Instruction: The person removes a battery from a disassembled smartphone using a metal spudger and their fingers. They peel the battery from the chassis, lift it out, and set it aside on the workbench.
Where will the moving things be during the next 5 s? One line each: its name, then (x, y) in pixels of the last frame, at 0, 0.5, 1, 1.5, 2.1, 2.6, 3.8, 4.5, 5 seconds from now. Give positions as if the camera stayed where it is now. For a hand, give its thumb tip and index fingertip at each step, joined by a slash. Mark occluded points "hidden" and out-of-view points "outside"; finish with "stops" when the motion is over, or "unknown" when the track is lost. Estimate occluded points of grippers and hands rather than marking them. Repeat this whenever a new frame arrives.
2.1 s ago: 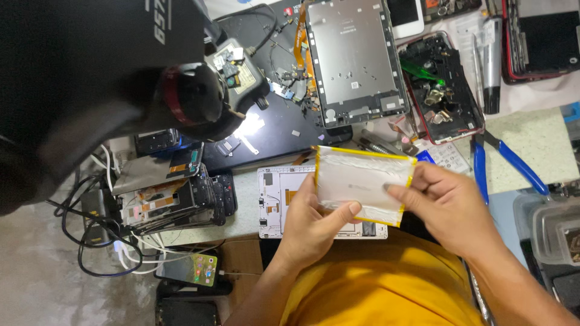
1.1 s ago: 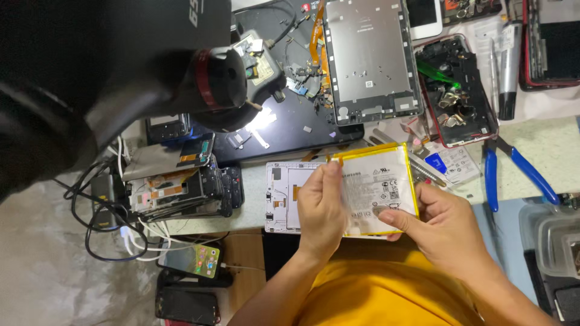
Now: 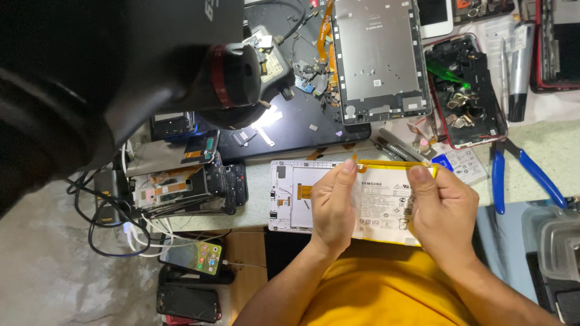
yellow-edged silver battery: (388, 203) (390, 181) (374, 184) (321, 213) (184, 111) (182, 115) (188, 117) stops
white device chassis: (306, 196) (306, 196) (306, 196) (306, 196) (306, 196) (326, 203) (324, 205) (327, 201) (324, 200)
flat metal tweezers: (404, 146) (404, 146) (404, 146) (404, 146) (404, 146) (404, 146) (404, 146) (412, 152) (415, 159)
left hand: (345, 164)/(357, 189) (353, 169)/(351, 197) (337, 167)/(345, 195) (303, 222)/(306, 232) (159, 105)/(166, 121) (179, 121)/(159, 126) (360, 257)/(353, 208) stops
right hand: (417, 172)/(414, 197) (398, 174)/(390, 182) (396, 191)/(388, 194) (383, 228)/(375, 220) (388, 241)/(381, 228) (397, 231)/(398, 218) (454, 175)/(447, 163) (434, 167)/(436, 156) (434, 176)/(434, 157)

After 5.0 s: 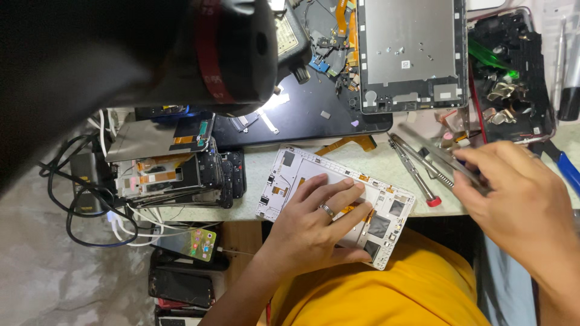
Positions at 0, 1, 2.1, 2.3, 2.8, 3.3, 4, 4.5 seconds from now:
white device chassis: (336, 206) (336, 217) (335, 221) (339, 224) (341, 216) (346, 203) (331, 208) (342, 207)
flat metal tweezers: (440, 156) (448, 161) (448, 161) (448, 161) (454, 156) (480, 220) (376, 150) outside
orange flex cable: (348, 142) (348, 142) (348, 142) (348, 142) (348, 142) (348, 142) (348, 142) (519, 80)
left hand: (368, 259)/(368, 206) (371, 252)/(368, 203) (370, 253)/(366, 205) (374, 254)/(368, 206) (377, 250)/(370, 201) (380, 252)/(373, 198) (380, 266)/(370, 204) (376, 265)/(369, 201)
right hand: (457, 175)/(460, 154) (388, 208)/(386, 200) (409, 279)/(398, 265) (474, 208)/(472, 191) (464, 174)/(477, 166) (440, 214)/(442, 203) (366, 154)/(377, 151) (548, 97)/(550, 113)

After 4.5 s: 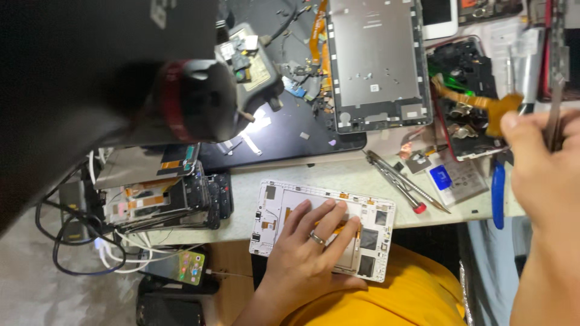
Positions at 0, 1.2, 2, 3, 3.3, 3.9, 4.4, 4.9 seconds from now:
flat metal tweezers: (555, 104) (438, 227) (439, 229) (425, 254) (450, 243) (455, 165) (408, 160) (409, 153)
orange flex cable: (478, 102) (478, 72) stops
metal craft knife with ribbed grip: (411, 185) (411, 185) (411, 185) (411, 185) (411, 185) (411, 185) (411, 185) (417, 208)
left hand: (363, 282)/(353, 220) (362, 276)/(360, 217) (362, 278)/(359, 218) (360, 278)/(359, 218) (358, 281)/(360, 218) (364, 276)/(356, 213) (366, 271)/(352, 206) (369, 279)/(336, 206)
right hand: (507, 116)/(511, 130) (406, 221)/(409, 207) (411, 218)/(402, 206) (432, 246)/(394, 220) (436, 233)/(401, 215) (456, 191)/(461, 174) (412, 182)/(420, 176) (414, 186)/(423, 181)

